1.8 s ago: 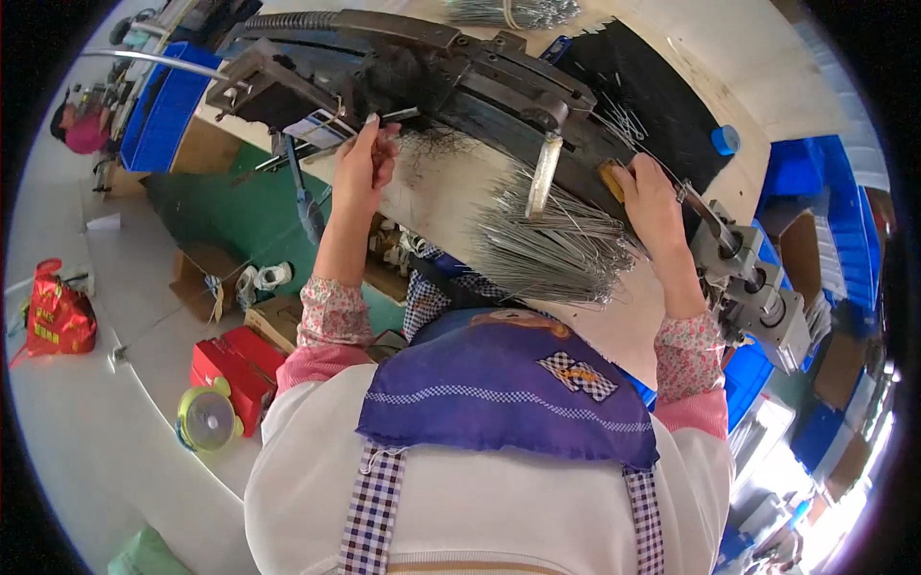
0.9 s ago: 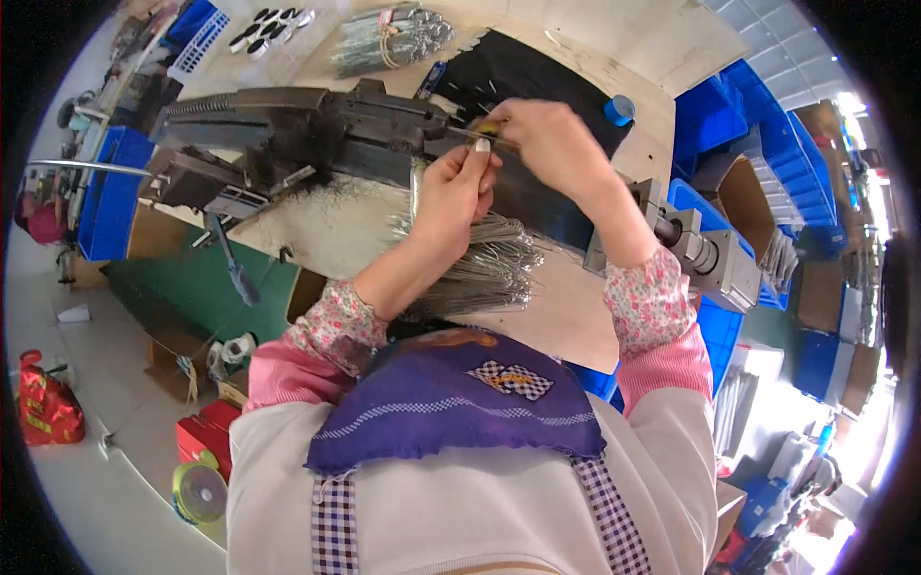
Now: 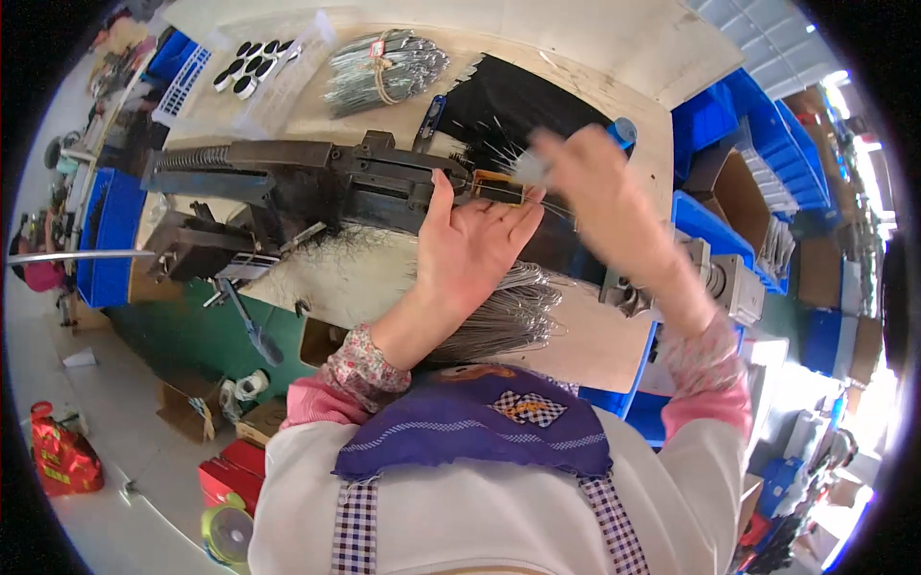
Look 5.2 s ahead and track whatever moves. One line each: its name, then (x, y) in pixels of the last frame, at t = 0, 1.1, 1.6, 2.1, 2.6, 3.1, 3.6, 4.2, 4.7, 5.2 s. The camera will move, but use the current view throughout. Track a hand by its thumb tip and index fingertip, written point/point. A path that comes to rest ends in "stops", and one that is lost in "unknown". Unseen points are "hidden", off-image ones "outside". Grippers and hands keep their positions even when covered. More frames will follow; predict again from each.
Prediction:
yellow slotted bristle holder: (498, 187) (490, 185) (476, 183) (490, 187) (519, 221) stops
small flat metal plate: (530, 167) (499, 169) (484, 192) (527, 262) (556, 315) (600, 308) (679, 295) (542, 212) (532, 201) (519, 190)
tape-wrapped clamp lever: (451, 259) (451, 259) (451, 259) (451, 259) (451, 259) (451, 259) (451, 259) (471, 223) (361, 220) (361, 220)
blue-handled lever: (263, 344) (263, 344) (263, 344) (263, 344) (263, 344) (213, 354) (264, 345) stops
hairpin-shaped wire: (555, 207) (555, 207) (555, 207) (555, 207) (555, 207) (555, 207) (555, 207) (531, 161) (513, 130) hidden
hairpin-shaped wire: hidden hidden hidden hidden hidden (563, 281) (589, 293) (465, 189) (556, 246) (485, 179)
left hand: (431, 170)/(521, 182) (425, 179)/(495, 176) (430, 181)/(498, 178) (432, 174)/(497, 181) (509, 227)/(522, 219) (224, 342)/(182, 340) (491, 330)/(476, 264) (488, 262)/(506, 284) (526, 267)/(526, 266) (463, 202)/(464, 191)
right hand: (556, 196)/(533, 163) (521, 172)/(511, 160) (520, 192)/(506, 179) (526, 208)/(527, 192) (549, 319)/(562, 306) (587, 303)/(590, 288) (646, 274)/(641, 269) (566, 215)/(548, 193) (534, 151)/(540, 138) (509, 191)/(510, 178)

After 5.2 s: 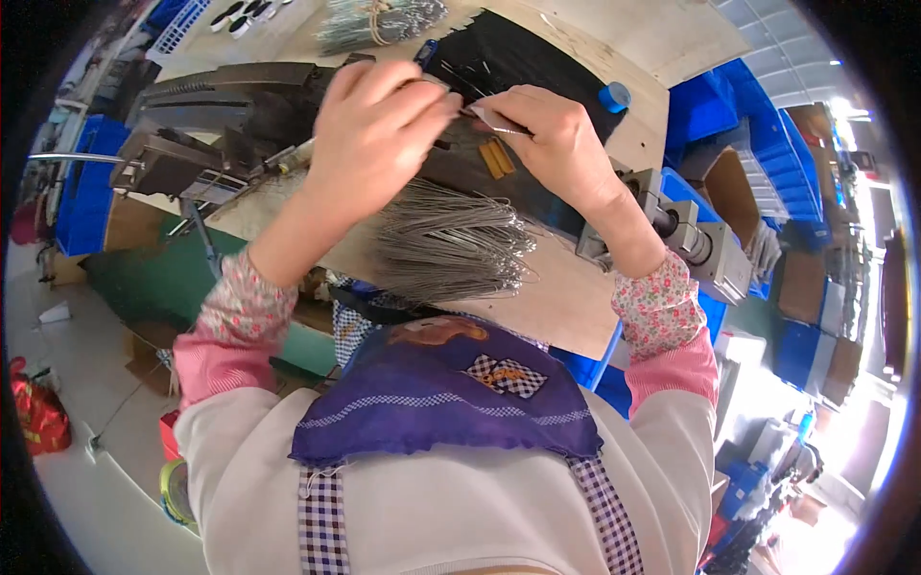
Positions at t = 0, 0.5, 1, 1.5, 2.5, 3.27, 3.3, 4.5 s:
yellow slotted bristle holder: (497, 157) (497, 157) (508, 154) (611, 178) (512, 134) (476, 116) stops
small flat metal plate: (499, 122) (462, 116) (552, 134) (647, 168) (530, 97) (484, 105) (484, 108) hidden
tape-wrapped clamp lever: (288, 162) (407, 177) stops
hairpin-shaped wire: (463, 109) (430, 111) (504, 125) (500, 128) (464, 115) stops
left hand: (438, 128)/(440, 115) (450, 191)/(443, 184) (262, 165)/(289, 176) (546, 163)/(541, 192) (473, 110)/(526, 132) (402, 104)/(476, 108) (404, 102)/(478, 107) (426, 102)/(477, 113)
right hand: (488, 123)/(490, 110) (455, 121)/(462, 112) (516, 141)/(532, 139) (615, 163)/(621, 163) (513, 112)/(501, 105) (508, 115)/(499, 104) (508, 115)/(499, 104) (514, 142)/(517, 131)

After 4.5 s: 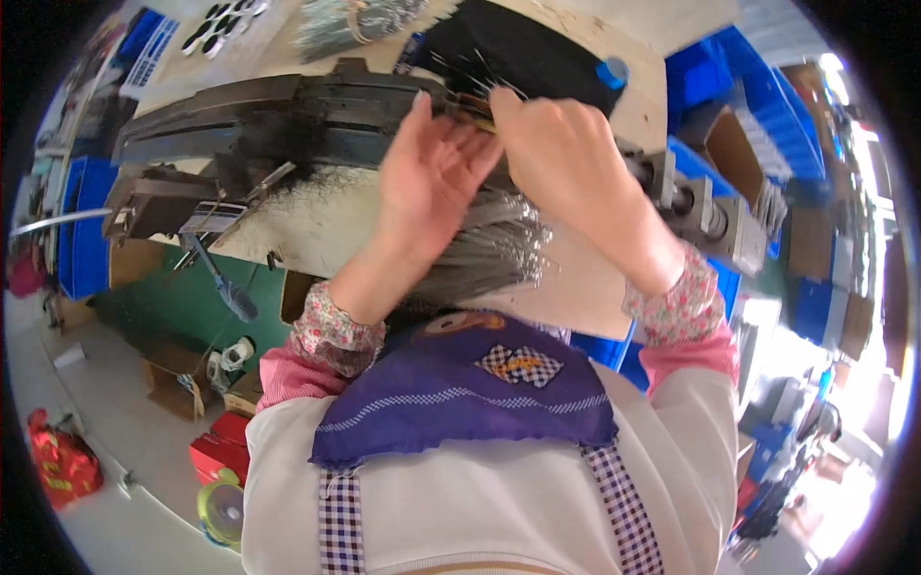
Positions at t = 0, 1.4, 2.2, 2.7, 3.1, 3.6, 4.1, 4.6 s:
yellow slotted bristle holder: (476, 112) (523, 140) (523, 140) (523, 140) (523, 140) (523, 143) stops
small flat metal plate: hidden (649, 217) (529, 154) (552, 120) (512, 116) (472, 101) (458, 108) hidden
tape-wrapped clamp lever: (413, 182) (413, 182) (413, 182) (413, 182) (413, 182) (336, 158) (406, 181) (444, 179)
hairpin-shaped wire: hidden (553, 214) (250, 122) (556, 153) (457, 102) (444, 96) (481, 104) (508, 112)
left hand: (422, 99)/(476, 104) (439, 257)/(416, 188) (276, 166)/(296, 157) (531, 160)/(523, 169) (420, 137)/(440, 114) (314, 116)/(372, 132) (444, 185)/(434, 176) (261, 182)/(289, 188)
right hand: (519, 132)/(521, 120) (605, 199)/(598, 193) (555, 155)/(544, 137) (557, 129)/(558, 117) (499, 118)/(489, 100) (465, 107)/(463, 96) (468, 110)/(455, 95) (524, 136)/(545, 129)

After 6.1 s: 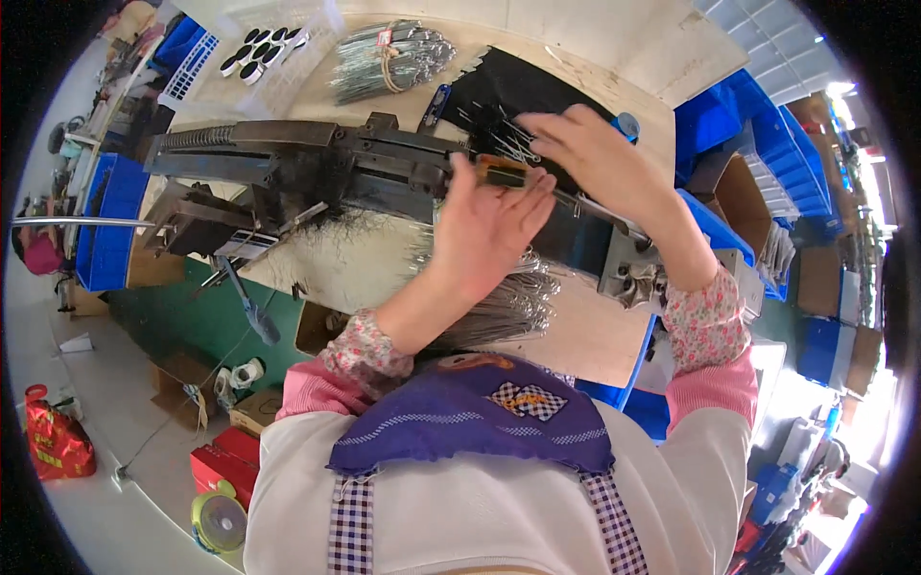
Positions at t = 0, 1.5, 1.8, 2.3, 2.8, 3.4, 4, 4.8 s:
yellow slotted bristle holder: (502, 171) (494, 169) (487, 161) (488, 165) (508, 213) stops
small flat metal plate: hidden (501, 158) (491, 174) hidden hidden hidden (552, 265) (537, 220)
hairpin-shaped wire: (558, 197) (558, 197) (558, 197) (558, 197) (558, 197) (558, 197) (558, 197) (507, 192)
left hand: (461, 154)/(530, 164) (427, 158)/(499, 159) (434, 161)/(501, 161) (429, 161)/(492, 168) (480, 218)/(498, 205) (220, 308)/(176, 316) (461, 292)/(472, 286) (293, 227)/(315, 228)
right hand: (542, 152)/(532, 134) (525, 166)/(512, 154) (527, 173)/(511, 163) (520, 195)/(526, 180) (517, 310)/(521, 299) (530, 303)/(538, 287) (555, 270)/(560, 246) (557, 216)/(550, 204)

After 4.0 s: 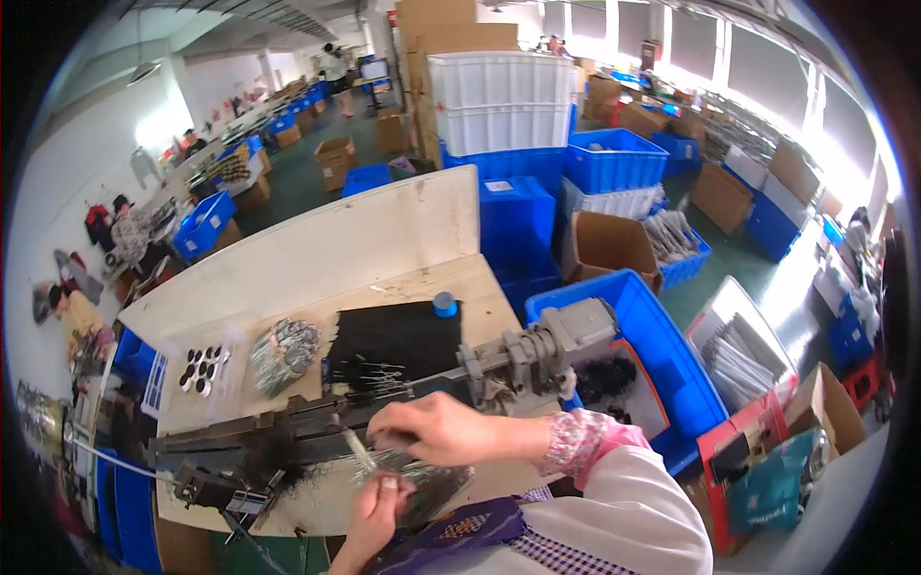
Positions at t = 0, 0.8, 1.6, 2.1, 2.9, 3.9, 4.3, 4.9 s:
yellow slotted bristle holder: (407, 420) (407, 420) (407, 420) (407, 420) hidden (395, 390) (392, 388) (397, 373)
small flat metal plate: (396, 437) (406, 416) (383, 403) (360, 399) hidden hidden hidden hidden
tape-wrapped clamp lever: (360, 451) (360, 451) (324, 453) (299, 453) (347, 453) stops
hairpin-shaped wire: (424, 381) (392, 409) hidden hidden hidden hidden hidden hidden
hairpin-shaped wire: hidden (254, 465) (382, 404) (389, 401) (399, 396) hidden hidden hidden
left hand: (385, 484)/(394, 478) (265, 478)/(276, 475) (365, 423)/(366, 416) (293, 435)/(324, 448) (278, 485)/(297, 488) (375, 419)/(394, 430) (392, 405)/(407, 414) (376, 408)/(391, 412)
right hand: (403, 438)/(389, 425) (416, 405)/(405, 402) (385, 403)/(378, 399) (362, 405)/(362, 401) (413, 415)/(422, 401) (396, 381)/(400, 370) (384, 377)/(398, 375) (393, 363)/(395, 356)

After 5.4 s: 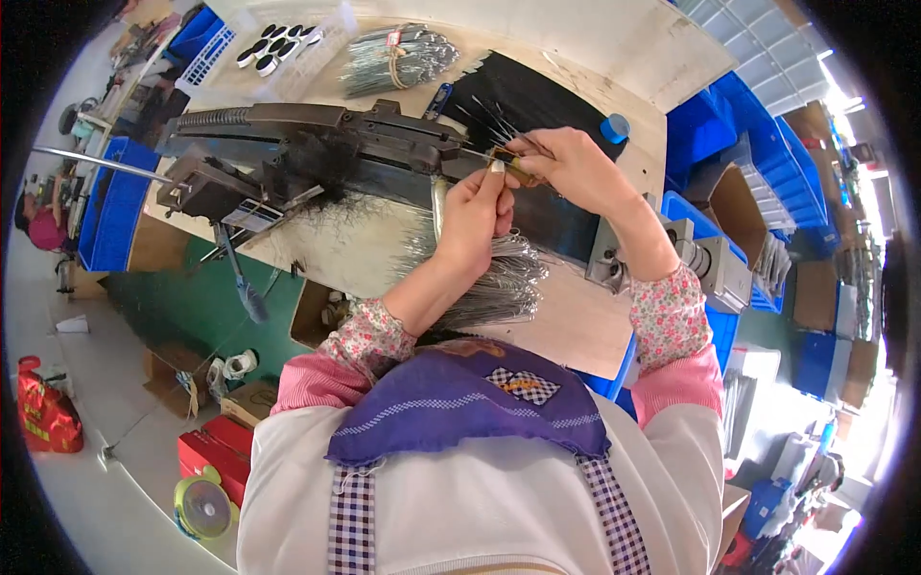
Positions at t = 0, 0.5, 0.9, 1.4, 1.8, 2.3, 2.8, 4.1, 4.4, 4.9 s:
yellow slotted bristle holder: (514, 165) (521, 167) (521, 168) (493, 155) (494, 158) (495, 162) (489, 156) hidden (496, 185) (509, 204)
small flat metal plate: (535, 147) (528, 148) (522, 150) (517, 154) (496, 145) (498, 143) hidden hidden hidden hidden
hairpin-shaped wire: (482, 155) (544, 179) stops
left hand: (501, 168)/(514, 187) (469, 152)/(540, 160) (453, 149)/(533, 155) (444, 146)/(509, 151) unknown
right hand: (526, 158)/(515, 149) (538, 151)/(523, 128) (544, 156)/(534, 141) (539, 152)/(530, 145) (521, 152)/(513, 145) (522, 144)/(515, 136) (524, 153)/(514, 145) (512, 170)/(517, 168) (533, 266)/(528, 246) (521, 265)/(525, 252)

